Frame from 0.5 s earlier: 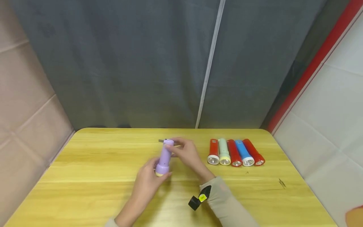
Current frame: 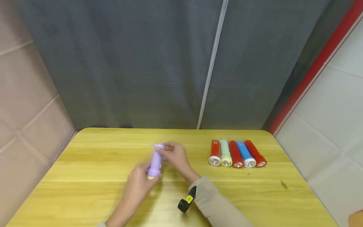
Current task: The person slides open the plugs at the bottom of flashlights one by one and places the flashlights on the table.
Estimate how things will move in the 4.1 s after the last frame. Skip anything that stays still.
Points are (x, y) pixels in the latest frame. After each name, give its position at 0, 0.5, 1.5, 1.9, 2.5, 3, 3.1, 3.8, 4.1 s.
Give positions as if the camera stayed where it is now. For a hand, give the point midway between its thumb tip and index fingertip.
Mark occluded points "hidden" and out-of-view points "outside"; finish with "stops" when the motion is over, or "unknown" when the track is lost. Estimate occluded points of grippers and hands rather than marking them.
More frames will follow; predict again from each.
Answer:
purple flashlight: (156, 161) (149, 165) (137, 166) stops
left hand: (157, 172) (149, 176) (137, 178) (136, 178) (136, 178) (135, 178) (135, 177) (144, 165) (166, 161)
right hand: (158, 149) (150, 154) (137, 158) (137, 157) (137, 159) (153, 155) (156, 154) (188, 145) (200, 141)

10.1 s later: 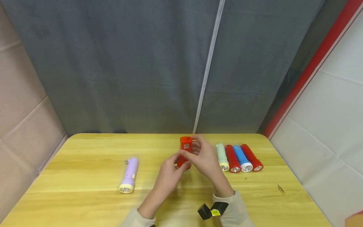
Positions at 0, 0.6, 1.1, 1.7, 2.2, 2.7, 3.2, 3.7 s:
right hand: (184, 145) (189, 139) (189, 140) (188, 142) stops

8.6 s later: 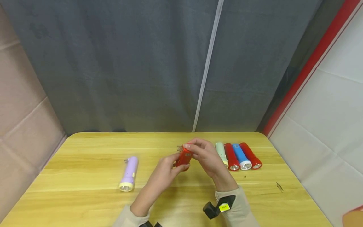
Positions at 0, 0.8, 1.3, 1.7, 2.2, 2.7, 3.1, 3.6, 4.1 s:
red flashlight with white rim: (184, 156) (185, 154) (182, 153) (181, 153) (181, 152) (179, 154) (173, 157) (163, 163) (159, 169)
left hand: (188, 163) (188, 161) (185, 160) (185, 161) (182, 158) (179, 161) (172, 162) (162, 171) (158, 177)
right hand: (184, 147) (187, 140) (185, 142) (184, 145) (185, 143) (183, 144) (175, 146) (164, 153) (159, 158)

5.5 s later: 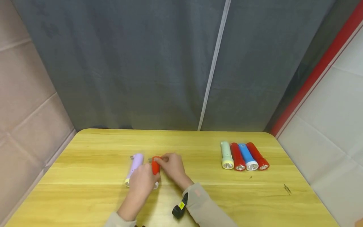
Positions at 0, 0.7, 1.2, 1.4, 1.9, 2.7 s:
red flashlight with white rim: (155, 170) (152, 167) (151, 165) stops
left hand: (153, 177) (150, 174) (150, 172) (150, 173) (151, 170) (180, 168)
right hand: (156, 161) (151, 160) (150, 159) (150, 159) (156, 159) (190, 150)

